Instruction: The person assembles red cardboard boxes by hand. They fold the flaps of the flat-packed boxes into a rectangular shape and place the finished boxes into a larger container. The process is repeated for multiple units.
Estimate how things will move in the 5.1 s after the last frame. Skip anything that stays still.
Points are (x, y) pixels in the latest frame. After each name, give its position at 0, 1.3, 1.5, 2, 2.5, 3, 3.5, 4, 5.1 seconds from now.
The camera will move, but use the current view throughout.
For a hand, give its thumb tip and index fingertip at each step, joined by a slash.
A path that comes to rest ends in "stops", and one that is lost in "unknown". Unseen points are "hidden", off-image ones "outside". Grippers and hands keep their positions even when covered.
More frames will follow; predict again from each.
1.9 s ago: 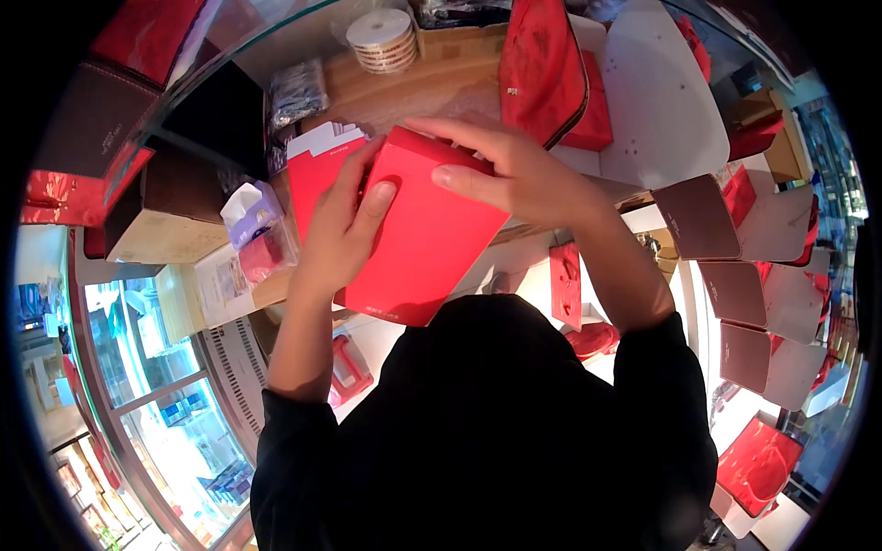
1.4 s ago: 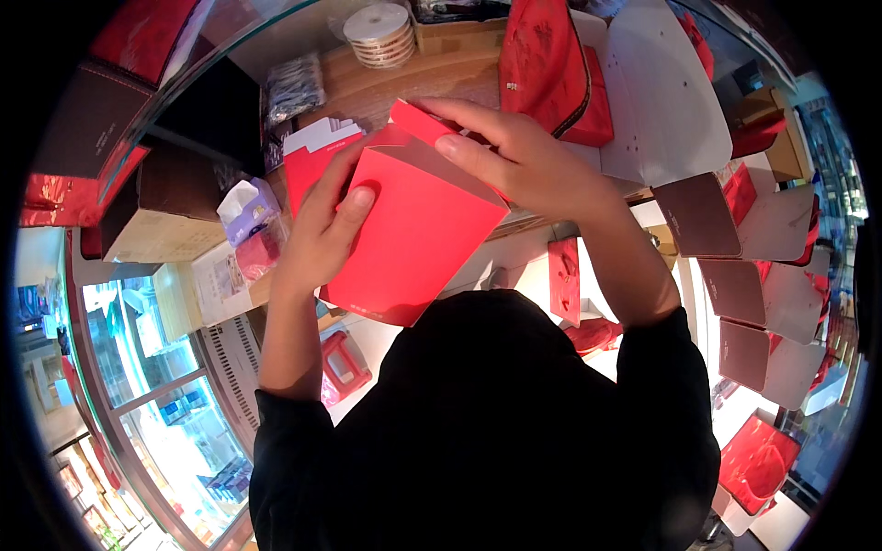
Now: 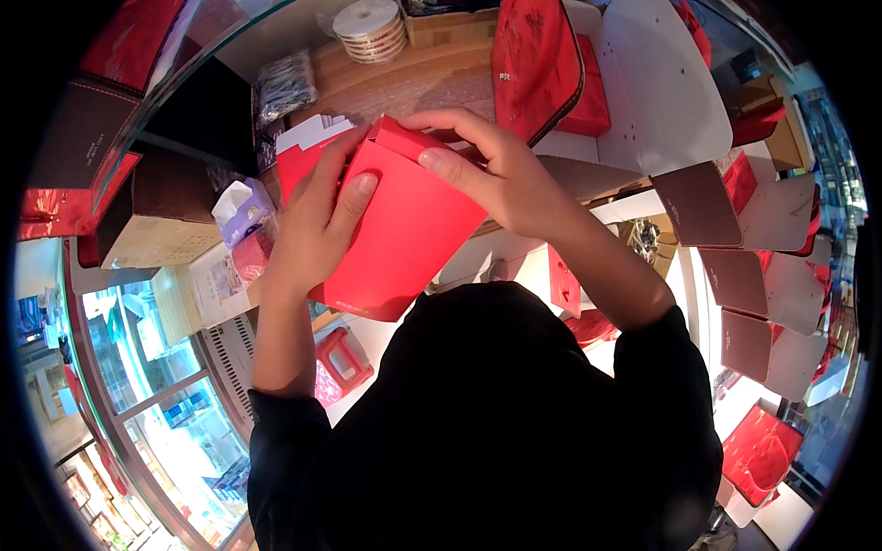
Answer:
red cardboard box with floral side: (404, 220) (404, 238) (398, 233) (416, 166) (419, 166) (415, 168) (412, 169) (417, 169) (410, 171)
left hand: (372, 176)/(364, 133) (363, 175)/(369, 149) (358, 167)/(371, 143) (435, 221)/(409, 110) (425, 223)/(422, 109) (418, 223)/(430, 117) (421, 224)/(432, 119) (432, 223)/(439, 125) (435, 226)/(440, 134)
right hand: (432, 154)/(405, 118) (430, 162)/(414, 113) (428, 154)/(418, 111) (476, 96)/(475, 75) (467, 117)/(477, 70) (466, 116)/(460, 82) (463, 126)/(457, 78) (463, 129)/(461, 71) (466, 106)/(454, 92)

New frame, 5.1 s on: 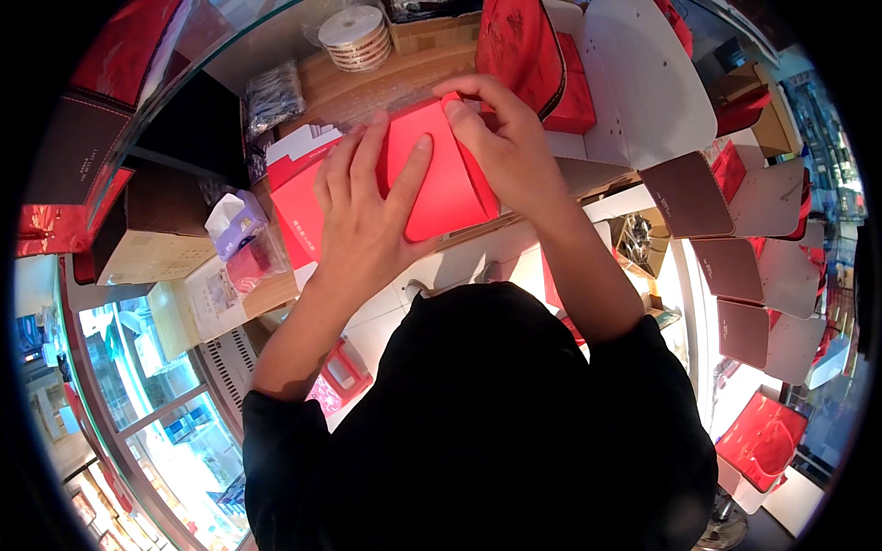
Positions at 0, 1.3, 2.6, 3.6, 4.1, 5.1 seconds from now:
red cardboard box with floral side: (400, 176) (418, 234) (445, 220) (523, 243) (628, 258) (648, 84)
red and brown gift carrier box: (590, 94) (590, 94) (590, 94) (590, 94) (590, 94) (589, 119)
left hand: (427, 230)/(428, 138) (385, 168)/(358, 105) (389, 196)/(388, 130) (479, 270)/(488, 184) (577, 276)/(618, 195) (532, 62)/(541, 28)
right hand: (452, 110)/(440, 96) (464, 190)/(430, 133) (482, 190)/(464, 165) (545, 289)/(547, 201) (632, 291)/(651, 223) (696, 79)/(716, 54)

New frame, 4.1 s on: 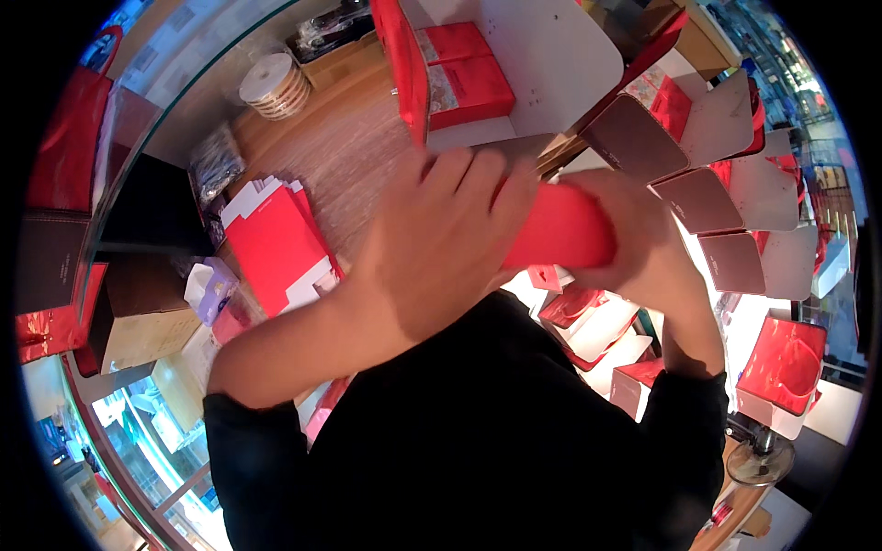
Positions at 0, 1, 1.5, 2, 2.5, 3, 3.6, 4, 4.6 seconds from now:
red cardboard box with floral side: (551, 227) (531, 45) (454, 67) (456, 90) (463, 118) (463, 122) (463, 122) (465, 129) (465, 132)
red and brown gift carrier box: (482, 83) (480, 101) (478, 90) (477, 91) (480, 89) (468, 89) (469, 88) (472, 86) (470, 80)
left hand: (505, 260)/(514, 168) (405, 68)/(404, 33) (346, 97)/(370, 72) (375, 90)/(383, 69) (439, 143)/(434, 133) (467, 169)/(450, 152) stops
right hand: (572, 258)/(567, 184) (581, 20)/outside (509, 92)/(513, 38) (487, 89)/(459, 58) (484, 124)/(446, 89) (485, 124)/(438, 112) (476, 139)/(432, 108) (461, 144)/(432, 121) (484, 138)/(473, 111)

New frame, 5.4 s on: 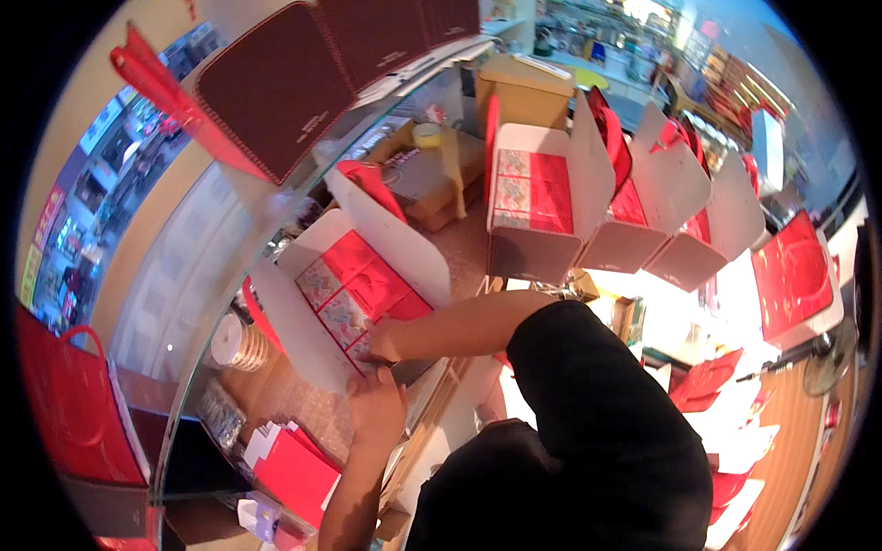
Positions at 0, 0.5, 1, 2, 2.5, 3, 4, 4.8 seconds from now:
red cardboard box with floral side: (386, 331) (370, 347) (370, 347) (370, 347) (370, 347) (370, 347) hidden hidden
red and brown gift carrier box: (356, 296) (401, 310) (371, 340) (760, 422) (755, 271) stops
red and brown gift carrier box: hidden (704, 405) (704, 405) (704, 405) (704, 405) (704, 405) (691, 425) (417, 388)
left hand: (398, 391)/(380, 378) (317, 412)/(280, 409) (340, 411)/(327, 396) (705, 502)/(733, 454) (690, 402)/(705, 379) (571, 420)/(568, 407) (523, 458)/(522, 450) (481, 466)/(418, 449)
right hand: (381, 363)/(360, 363) (421, 325)/(427, 283) (428, 336)/(426, 319) (798, 455)/(803, 446) (780, 312)/(780, 320) (747, 288)/(746, 287) (744, 425)/(740, 432) (477, 494)/(482, 466)

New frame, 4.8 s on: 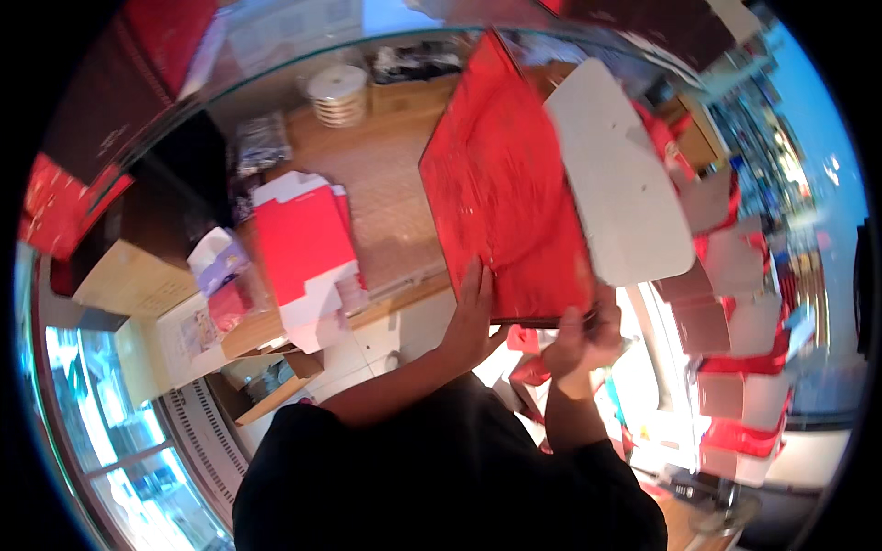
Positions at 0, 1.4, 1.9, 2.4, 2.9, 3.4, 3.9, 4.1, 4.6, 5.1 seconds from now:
red and brown gift carrier box: (551, 214) (530, 129) stops
red cardboard box with white flaps: (306, 248) (306, 248) (298, 248) (307, 226) (408, 194) (428, 194) (381, 205) (332, 223) (333, 278) (321, 283)
left hand: (514, 332)/(490, 272) (317, 312)/(289, 303) (331, 313)/(305, 297) (297, 291)/(261, 279) (344, 229)/(325, 207) (399, 190)/(394, 140) (374, 218)/(354, 210) (326, 239)/(313, 241) (306, 309)/(297, 315) (349, 303)/(344, 295)
right hand: (581, 317)/(600, 293) (360, 294)/(357, 271) (336, 264)/(346, 267) (366, 228)/(362, 219) (439, 217)/(430, 207) (447, 227)/(436, 216) (416, 227)/(411, 166) (375, 232)/(353, 171) (356, 294)/(315, 245) (355, 298)/(331, 242)

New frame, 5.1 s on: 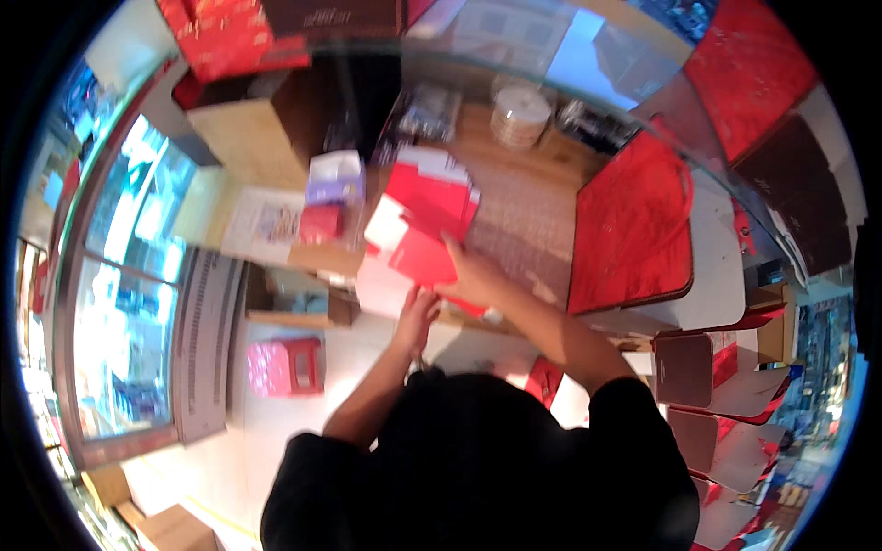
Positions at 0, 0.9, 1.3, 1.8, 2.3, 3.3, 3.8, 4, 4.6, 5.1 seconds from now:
red cardboard box with white flaps: (420, 259) (493, 266) (522, 277) (532, 288) (529, 257) (551, 277) (562, 292) (557, 291) (547, 296) (554, 309)
left hand: (427, 290)/(425, 281) (460, 260)/(445, 234) (505, 299)/(481, 237) (496, 312)/(488, 240) (513, 264)/(480, 222) (537, 301)/(485, 193) (529, 312)/(517, 231) (527, 306)/(512, 230) (520, 308)/(504, 230) (531, 301)/(523, 239)
right hand: (438, 290)/(448, 233) (522, 267)/(513, 253) (531, 292)/(549, 239) (556, 303)/(570, 236) (549, 295)/(581, 230) (566, 317)/(634, 223) (585, 320)/(626, 234) (583, 315)/(617, 234) (579, 313)/(587, 242) (590, 308)/(599, 281)

